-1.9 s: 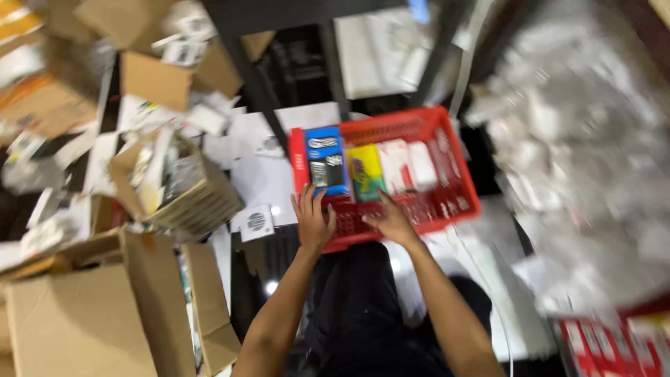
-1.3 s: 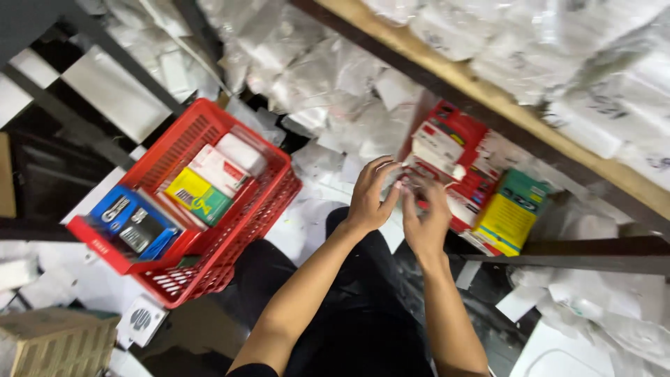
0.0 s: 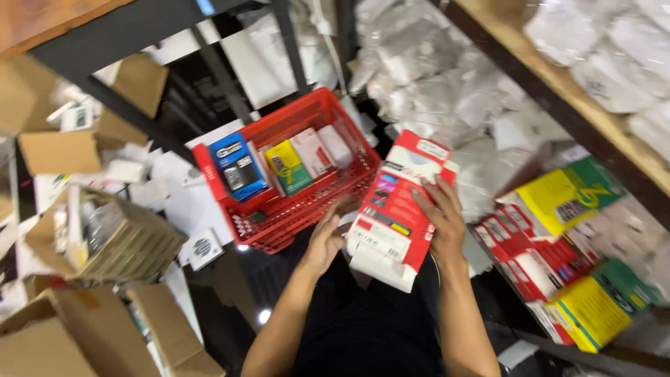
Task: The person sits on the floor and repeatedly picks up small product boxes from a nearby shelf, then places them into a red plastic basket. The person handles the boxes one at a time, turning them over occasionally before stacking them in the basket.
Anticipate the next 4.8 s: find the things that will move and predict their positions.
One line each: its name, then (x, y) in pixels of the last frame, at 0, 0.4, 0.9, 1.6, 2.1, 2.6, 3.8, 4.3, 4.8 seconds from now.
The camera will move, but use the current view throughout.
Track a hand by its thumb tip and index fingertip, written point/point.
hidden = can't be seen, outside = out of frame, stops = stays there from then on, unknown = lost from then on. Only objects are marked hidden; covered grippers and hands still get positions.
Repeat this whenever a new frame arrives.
red and white GLASS screen protector box: (402, 207) (296, 199) (273, 182) (287, 204) (297, 207) (301, 223) (311, 235) (309, 239) (300, 231)
left hand: (337, 218)/(347, 196) (300, 217)/(291, 205) (283, 199)/(274, 192) (266, 209)/(282, 207) (269, 208)/(299, 207) (282, 223)/(300, 219) (297, 236)/(306, 229) (283, 234)/(298, 227) (273, 228)/(287, 221)
right hand: (406, 210)/(412, 188) (339, 189)/(332, 173) (294, 209)/(299, 197) (284, 217)/(301, 206) (302, 230)/(310, 211) (313, 251)/(316, 232) (336, 247)/(333, 246) (333, 234)/(333, 243) (359, 226)/(347, 219)

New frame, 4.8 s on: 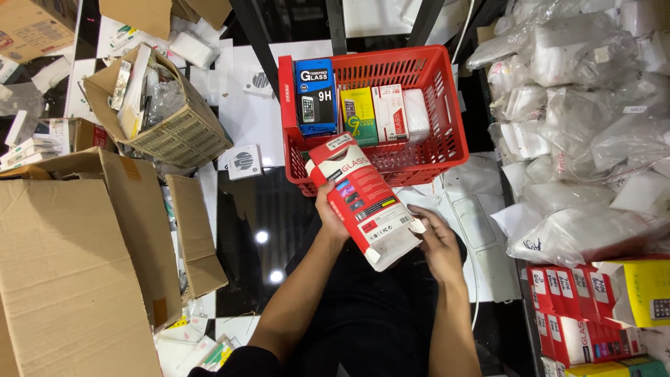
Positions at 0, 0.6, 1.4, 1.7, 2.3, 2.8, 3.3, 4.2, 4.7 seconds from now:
red and white GLASS screen protector box: (360, 197) (362, 192) (336, 168) (317, 172) (299, 169) (304, 176) (340, 189) (285, 124) (258, 129)
stack of screen protectors in white sleeves: hidden hidden (378, 216) (373, 213) (376, 221) (386, 227) (377, 232) (369, 186) (390, 174)
left hand: (331, 181)/(345, 179) (354, 178)/(346, 175) (347, 182)/(320, 168) (334, 184)/(301, 174) (272, 190)/(291, 168) (280, 182)/(308, 158) (351, 235)/(344, 197) (275, 135)/(290, 120) (237, 141)/(253, 128)
right hand: (423, 219)/(413, 207) (378, 230)/(384, 204) (394, 199)/(374, 192) (381, 206)/(371, 197) (383, 226)/(383, 212) (390, 222)/(393, 202) (389, 224)/(374, 207) (381, 179)/(379, 173) (404, 167)/(408, 158)

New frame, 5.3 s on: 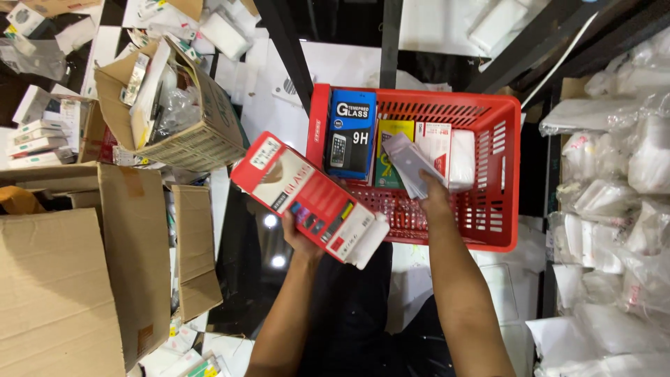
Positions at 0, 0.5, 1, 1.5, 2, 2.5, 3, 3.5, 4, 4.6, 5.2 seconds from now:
red and white GLASS screen protector box: (307, 199) (403, 206) (426, 239) (446, 293) (453, 352) (450, 348) (438, 321) (422, 294) (408, 291) stops
stack of screen protectors in white sleeves: (411, 165) (418, 178) stops
left hand: (285, 211)/(297, 198) (397, 238)/(389, 212) (415, 255)/(385, 204) (439, 311)/(431, 271) (451, 368)/(433, 350) outside/(416, 342) outside/(442, 266) (431, 322)/(425, 250) (426, 299)/(410, 253) (433, 305)/(413, 263) (428, 297)/(419, 261)
right hand: (418, 165)/(424, 173) (435, 230)/(459, 189) (417, 266)/(487, 228) (479, 289)/(478, 270) outside/(478, 320) (541, 354)/(482, 329) (562, 374)/(554, 278) (468, 323)/(478, 276) (482, 316)/(484, 278) (477, 304)/(482, 274) (479, 305)/(486, 277)

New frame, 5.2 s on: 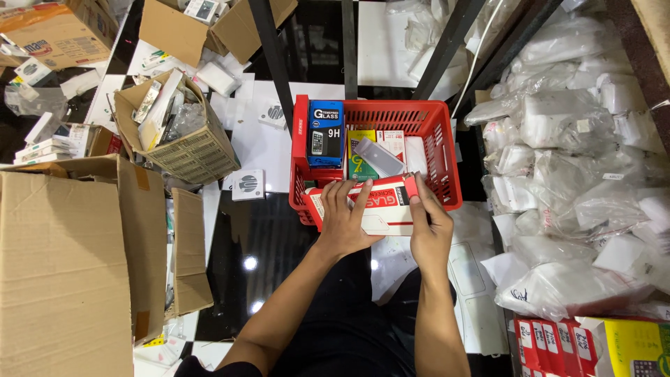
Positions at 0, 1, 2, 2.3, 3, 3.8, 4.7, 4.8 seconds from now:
red and white GLASS screen protector box: (365, 206) (368, 196) (384, 190) (383, 191) (412, 168) (355, 172) (324, 154) (324, 154)
stack of screen protectors in white sleeves: (379, 158) (379, 158) (379, 158) (379, 158) hidden hidden (377, 142) (375, 141)
left hand: (387, 225)/(373, 181) (384, 219)/(382, 169) (398, 219)/(393, 163) (397, 218)/(399, 163) (405, 206)/(382, 168) (343, 179)/(343, 172) (311, 156)/(313, 152) (311, 155)/(313, 152)
right hand: (414, 201)/(416, 178) (415, 192)/(412, 166) (431, 199)/(429, 171) (435, 198)/(433, 173) (446, 200)/(439, 194) (377, 195)/(375, 190) (369, 157)/(391, 141) (372, 161)/(391, 139)

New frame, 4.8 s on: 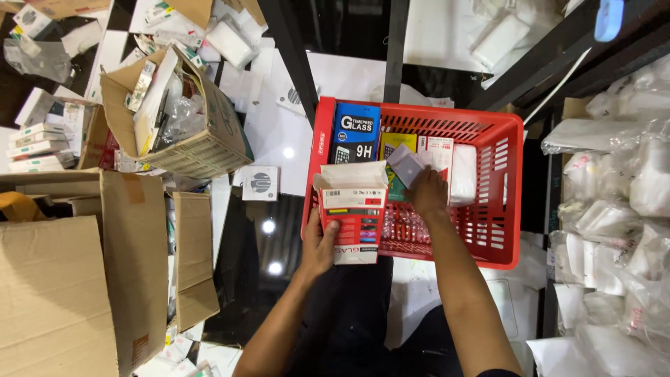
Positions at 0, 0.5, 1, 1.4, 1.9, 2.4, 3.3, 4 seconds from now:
red and white GLASS screen protector box: (352, 218) (353, 222) (356, 225) (389, 226) (405, 277) (383, 261) (398, 284) (400, 282)
stack of screen protectors in white sleeves: (410, 169) (414, 171) (418, 169) (529, 225) (475, 300) (415, 288) hidden hidden
left hand: (336, 222)/(337, 212) (338, 224)/(338, 214) (344, 228)/(342, 216) (375, 254)/(360, 233) (394, 304)/(381, 276) (378, 289)/(371, 261) (376, 290)/(373, 264) (380, 295)/(379, 278)
right hand: (404, 191)/(429, 167) (401, 188)/(431, 176) (393, 179)/(424, 173) (486, 206)/(514, 194) (416, 265)/(485, 242) (367, 270)/(446, 249) (405, 282)/(429, 257) (402, 267)/(406, 277)

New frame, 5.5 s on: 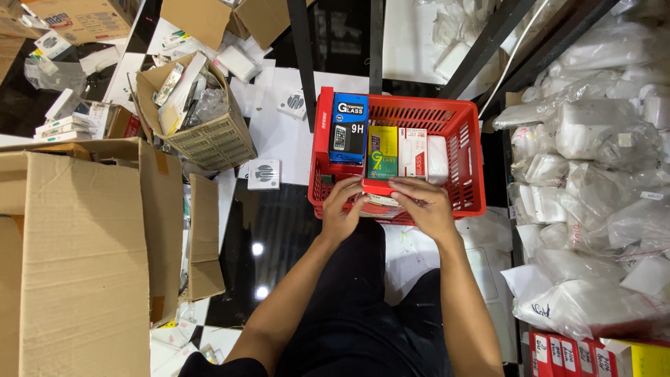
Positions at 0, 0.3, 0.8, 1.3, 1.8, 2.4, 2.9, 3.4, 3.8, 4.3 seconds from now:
red and white GLASS screen protector box: (387, 195) (383, 192) (387, 192) (386, 190) (386, 189) (387, 192) (395, 203) (387, 226) (399, 166) (384, 159)
left hand: (369, 197)/(365, 190) (386, 195)/(361, 180) (392, 194)/(373, 174) (385, 191)/(375, 170) (381, 188)/(375, 169) (377, 182)/(372, 169) (390, 214)/(379, 190) (383, 243)/(389, 243) (374, 213)/(372, 176) (377, 176)/(369, 184)
right hand: (392, 197)/(390, 187) (388, 196)/(386, 190) (389, 190)/(379, 183) (390, 191)/(383, 183) (392, 196)/(379, 185) (401, 199)/(396, 185) (402, 221)/(417, 199) (414, 236)/(409, 224) (412, 180)/(423, 162) (394, 166)/(401, 155)

